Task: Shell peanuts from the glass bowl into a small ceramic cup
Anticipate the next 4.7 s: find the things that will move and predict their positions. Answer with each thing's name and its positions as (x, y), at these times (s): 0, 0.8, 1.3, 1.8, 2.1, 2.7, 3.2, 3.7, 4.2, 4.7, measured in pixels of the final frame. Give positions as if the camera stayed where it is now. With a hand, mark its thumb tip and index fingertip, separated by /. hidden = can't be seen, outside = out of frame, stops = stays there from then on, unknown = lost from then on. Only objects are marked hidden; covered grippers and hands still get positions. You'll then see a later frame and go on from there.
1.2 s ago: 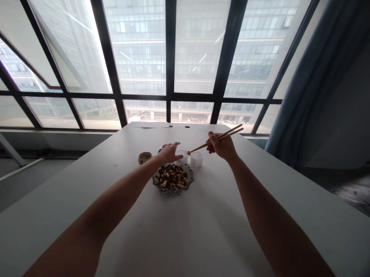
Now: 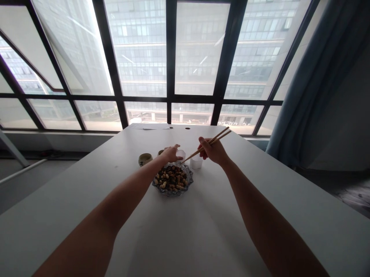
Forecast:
wooden chopsticks: (206, 145) (201, 149) (202, 146) (187, 157) (189, 155) (188, 160) (187, 160) (184, 162) (188, 158) (182, 160)
left hand: (182, 159)/(181, 146) (151, 162)/(143, 152) (152, 164)/(143, 153) (152, 164)/(143, 153) stops
right hand: (197, 137)/(199, 150) (193, 140)/(196, 152) (195, 138)/(195, 148) (177, 154)/(183, 164) (178, 151)/(184, 160) (175, 158)/(184, 167) (174, 156)/(183, 166) (171, 164)/(181, 169) (179, 151)/(185, 161) (172, 154)/(178, 164)

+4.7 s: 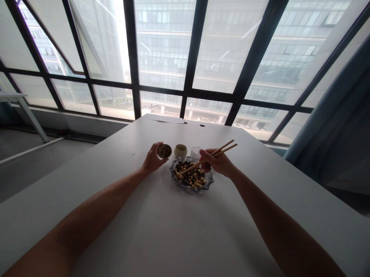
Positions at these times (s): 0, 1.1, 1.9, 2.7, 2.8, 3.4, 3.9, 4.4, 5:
wooden chopsticks: (208, 158) (209, 156) (204, 159) (219, 149) (220, 149) (218, 151) (208, 156) (203, 159) (202, 161)
left hand: (167, 158)/(164, 143) (168, 159)/(164, 144) (169, 158)/(162, 145) (179, 150)/(175, 138) (182, 152)/(180, 138) (180, 156)/(188, 142) (182, 156)/(188, 142) (180, 156)/(187, 144) (180, 156)/(188, 145)
right hand: (199, 150)/(200, 162) (200, 146)/(201, 158) (193, 153)/(196, 163) (214, 139)/(211, 149) (216, 139)/(213, 149) (211, 143)/(207, 151) (200, 150)/(199, 156) (195, 154)/(195, 160) (194, 155)/(197, 163)

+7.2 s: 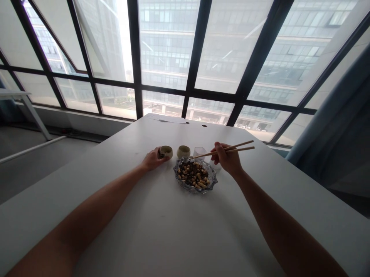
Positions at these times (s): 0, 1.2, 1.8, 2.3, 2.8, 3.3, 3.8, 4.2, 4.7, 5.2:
wooden chopsticks: (222, 151) (212, 155) (220, 150) (252, 143) (254, 144) (251, 144) (243, 151) (226, 153) (221, 155) (244, 143)
translucent plastic cup: (235, 159) (235, 159) (235, 159) (229, 162) (232, 155) (220, 160) (214, 161) stops
left hand: (169, 157)/(164, 149) (169, 158)/(164, 149) (168, 154)/(161, 144) (216, 165)/(215, 147) (218, 160)/(229, 143) (217, 164)/(222, 146) (188, 150)/(187, 139) (169, 155)/(162, 141) (170, 158)/(162, 144) (170, 158)/(162, 144)
right hand: (215, 142)/(212, 153) (205, 144)/(205, 156) (214, 139)/(212, 152) (241, 134)/(242, 147) (245, 135)/(245, 147) (243, 137)/(242, 148) (231, 141)/(234, 156) (213, 145)/(220, 159) (209, 150)/(214, 162) (234, 134)/(233, 146)

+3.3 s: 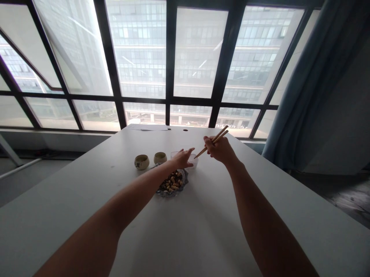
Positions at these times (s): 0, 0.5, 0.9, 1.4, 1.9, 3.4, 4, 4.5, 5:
wooden chopsticks: (211, 143) (202, 150) (192, 154) (188, 157) (205, 143) (176, 156) (177, 159) (174, 165) (172, 167)
left hand: (192, 166)/(195, 148) (162, 156)/(161, 146) (146, 163)/(138, 151) (147, 166)/(139, 153) (147, 166)/(139, 154) (148, 167)/(142, 152) (149, 168)/(143, 153) (148, 167)/(142, 156) (148, 167)/(142, 156)
right hand: (204, 138)/(205, 148) (189, 143)/(197, 156) (180, 149)/(188, 161) (178, 153)/(183, 164) (195, 136)/(198, 147) (164, 149)/(165, 157) (166, 153)/(170, 163) (161, 163)/(169, 172) (159, 167)/(167, 175)

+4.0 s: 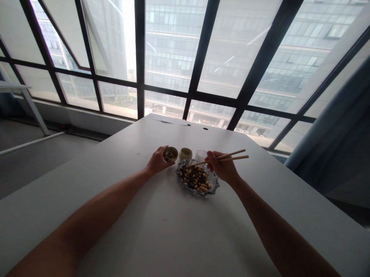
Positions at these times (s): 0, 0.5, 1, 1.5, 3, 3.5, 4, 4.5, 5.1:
wooden chopsticks: (217, 160) (213, 167) (212, 168) (214, 166) (212, 167) (215, 162) (235, 154) (249, 152) (246, 152)
translucent plastic cup: (201, 156) (201, 156) (201, 156) (201, 156) (201, 156) (201, 156) (201, 156) (203, 156) (206, 149)
left hand: (174, 162)/(170, 146) (173, 161)/(167, 148) (173, 160)/(167, 148) (172, 160)/(167, 148) (173, 161)/(168, 149) (173, 160)/(167, 148) (182, 153)/(177, 141) (204, 160)/(205, 145) (205, 157)/(210, 140)
right hand: (208, 152)/(206, 163) (200, 162)/(205, 172) (198, 166)/(203, 175) (199, 163)/(204, 173) (197, 165)/(203, 173) (203, 157)/(205, 167) (230, 146)/(225, 153) (244, 142)/(237, 151) (240, 144)/(235, 153)

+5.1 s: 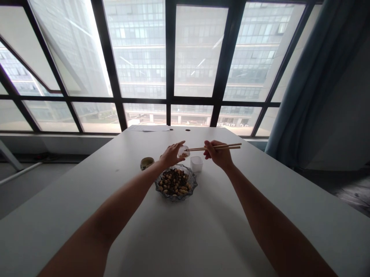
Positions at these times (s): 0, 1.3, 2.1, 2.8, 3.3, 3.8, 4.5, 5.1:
wooden chopsticks: (213, 148) (194, 160) (196, 156) (198, 155) (196, 157) (211, 150) (218, 154) (213, 152)
translucent plastic cup: (183, 152) (181, 159) (181, 159) (181, 159) (181, 159) (181, 159) (182, 158) (184, 155)
left hand: (184, 159)/(185, 142) (167, 164)/(174, 149) (167, 164)/(168, 151) (153, 169)/(145, 157) (152, 173)/(148, 159) (153, 171)/(146, 158) (186, 161)/(183, 148) (184, 161)/(185, 145)
right hand: (205, 142)/(205, 150) (185, 155)/(186, 161) (190, 146)/(191, 159) (195, 144)/(194, 156) (191, 149)/(189, 160) (205, 140)/(202, 151) (216, 142)/(215, 153) (209, 144)/(205, 152)

